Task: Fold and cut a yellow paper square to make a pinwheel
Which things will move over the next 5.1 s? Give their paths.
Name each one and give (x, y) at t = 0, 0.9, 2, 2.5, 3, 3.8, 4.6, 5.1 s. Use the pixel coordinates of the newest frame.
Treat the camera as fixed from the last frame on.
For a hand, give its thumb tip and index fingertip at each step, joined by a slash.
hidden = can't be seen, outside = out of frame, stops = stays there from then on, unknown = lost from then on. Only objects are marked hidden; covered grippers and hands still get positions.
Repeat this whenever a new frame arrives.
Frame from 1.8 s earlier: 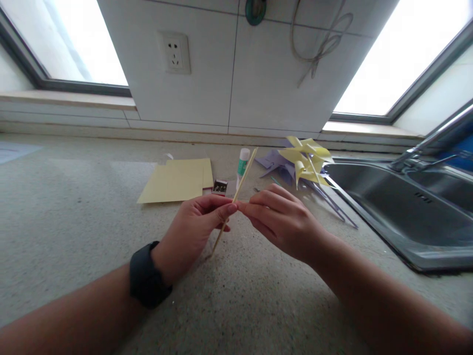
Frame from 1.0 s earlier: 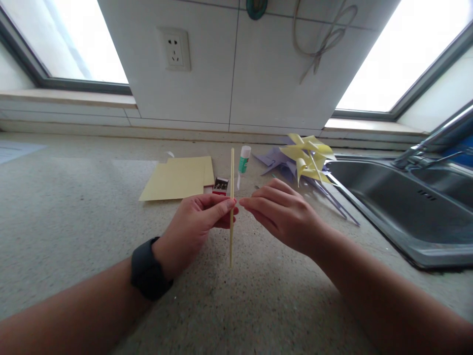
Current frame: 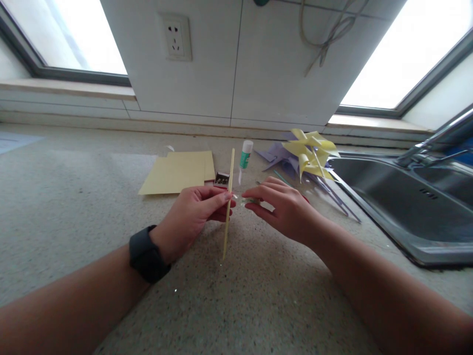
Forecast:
thin yellow paper stick: (228, 202) (229, 192) (226, 189) (228, 192) (231, 199) (231, 198) (233, 195) (235, 198)
red-handled scissors: (260, 184) (279, 197) (270, 202) (258, 204) stops
small clear tape roll: (238, 206) (222, 214) (222, 211) (224, 217) (228, 225) (228, 222) (229, 224) (232, 222)
left hand: (235, 194)/(237, 198) (227, 199)/(235, 196) (218, 196)/(226, 194) (221, 201)/(228, 196) (226, 207)/(233, 202) (225, 206)/(234, 201) (226, 205)/(233, 198) (229, 208)/(237, 202)
right hand: (248, 206)/(243, 200) (286, 191)/(293, 197) (283, 216)/(285, 206) (267, 225)/(273, 213) (268, 219)/(272, 216) (269, 219)/(269, 215) (271, 219)/(275, 214) (267, 219)/(271, 213)

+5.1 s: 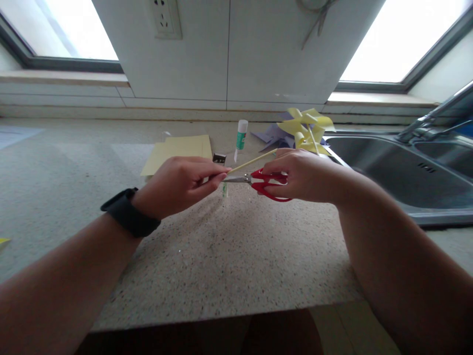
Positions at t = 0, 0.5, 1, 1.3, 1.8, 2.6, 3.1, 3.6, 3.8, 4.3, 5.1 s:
thin yellow paper stick: (230, 171) (231, 173) (224, 163) (217, 161) (224, 172) (232, 170) (233, 174) (232, 168) (234, 166) (236, 168) (241, 167)
red-handled scissors: (251, 179) (251, 179) (259, 170) (266, 158) (269, 172) hidden hidden hidden hidden hidden hidden
small clear tape roll: (225, 188) (226, 187) (234, 176) (241, 170) (233, 168) stops
left hand: (223, 179)/(232, 175) (225, 180)/(234, 177) (219, 168)/(225, 172) (217, 162)/(222, 166) (224, 167)/(225, 171) (234, 174)/(233, 177) (233, 173)/(234, 175) (244, 181)/(236, 171) (242, 180)/(237, 169) (240, 179)/(243, 163) (244, 181)/(234, 152)
right hand: (261, 190)/(265, 186) (259, 189)/(262, 186) (267, 182)/(276, 180) (268, 169)/(279, 173) (272, 174)/(284, 179) (243, 165)/(245, 172) (230, 171)/(240, 176) (231, 168)/(239, 173) (232, 167)/(238, 172) (234, 164)/(240, 170) (237, 166)/(238, 175)

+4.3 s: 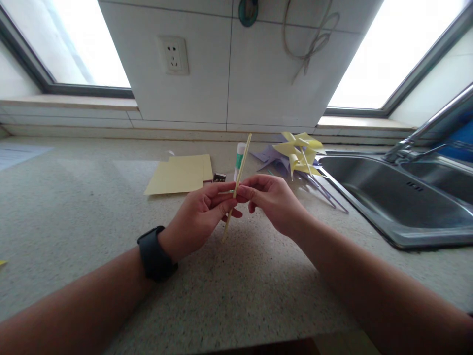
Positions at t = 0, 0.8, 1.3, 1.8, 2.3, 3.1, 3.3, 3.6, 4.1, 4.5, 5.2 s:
thin yellow paper stick: (236, 191) (240, 190) (247, 186) (248, 186) (254, 185) (244, 183) (234, 183) (229, 185) (228, 180) (225, 187) (208, 207)
left hand: (239, 202)/(242, 186) (243, 205)/(234, 175) (244, 205)/(243, 212) (242, 205)/(246, 212) (244, 208)/(244, 219) (222, 193)/(225, 193) (209, 184)/(213, 182) (201, 186)/(203, 182) (187, 175)/(189, 173) (168, 161)/(172, 162) (173, 169)/(174, 170)
right hand: (234, 188)/(239, 193) (237, 191)/(238, 198) (242, 188)/(243, 193) (246, 190)/(236, 188) (246, 191)/(245, 191) (265, 168)/(263, 175) (261, 180)/(262, 182) (260, 193)/(260, 189) (264, 187)/(266, 193) (260, 192)/(261, 195) (244, 201)/(243, 202)

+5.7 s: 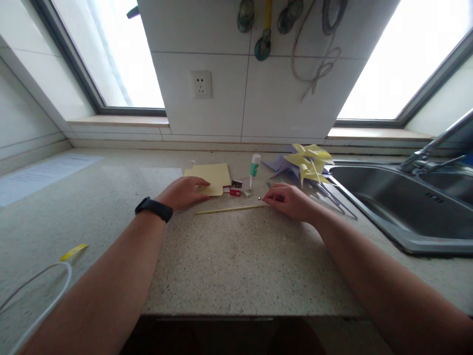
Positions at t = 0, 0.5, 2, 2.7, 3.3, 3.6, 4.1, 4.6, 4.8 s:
yellow paper square: (205, 181) (201, 154) (250, 187) (257, 196) (264, 196) (264, 195) (280, 208) (271, 212) (267, 212)
left hand: (210, 196)/(210, 186) (191, 156)/(192, 157) (234, 189)/(237, 184) (246, 200)/(252, 199) (258, 205)/(257, 204) (259, 210)/(258, 206) (263, 224)/(268, 216) (263, 208)/(261, 209) (261, 206)/(259, 208)
right hand: (266, 199)/(265, 203) (264, 192)/(260, 189) (270, 200)/(267, 200) (270, 189)/(271, 192) (268, 189)/(269, 191) (269, 190)/(269, 189) (269, 196)/(267, 196) (266, 202)/(264, 202) (264, 203)/(264, 203)

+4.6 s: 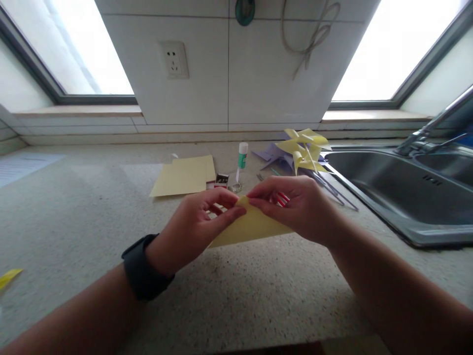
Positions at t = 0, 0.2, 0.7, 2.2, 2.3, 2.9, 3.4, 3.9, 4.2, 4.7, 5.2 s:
left hand: (246, 210)/(245, 210) (243, 207)/(242, 209) (243, 207)/(244, 208) (243, 204)/(243, 206) (243, 204)/(243, 205) (245, 205)/(246, 205) (245, 206)/(246, 207) (246, 205)/(245, 205) (242, 208)/(240, 200) (242, 209)/(240, 197) (242, 209)/(238, 196)

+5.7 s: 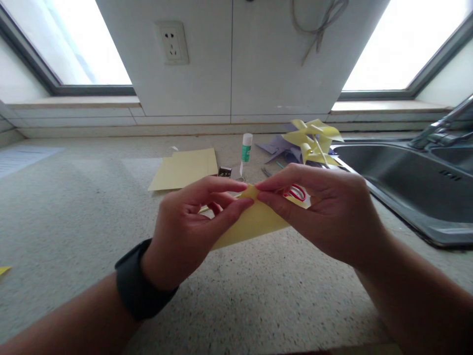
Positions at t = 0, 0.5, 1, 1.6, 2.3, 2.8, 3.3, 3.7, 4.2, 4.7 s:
yellow paper square: (251, 219) (252, 218) (253, 218) (253, 219) (251, 221) (245, 218) (238, 186) (247, 192) (241, 186) (238, 181)
left hand: (249, 203)/(247, 190) (247, 204)/(248, 190) (247, 204)/(249, 190) (248, 202)/(248, 190) (248, 202)/(246, 185) (243, 191)/(242, 195) (215, 164)/(217, 172) (225, 172)/(227, 181) (213, 167)/(216, 174) (209, 165)/(212, 170)
right hand: (261, 193)/(257, 194) (261, 194)/(257, 192) (261, 194)/(259, 193) (262, 194)/(259, 193) (261, 195)/(257, 195) (272, 177)/(269, 172) (276, 155)/(259, 160) (251, 175)/(249, 171) (277, 153)/(274, 161) (293, 144)/(291, 148)

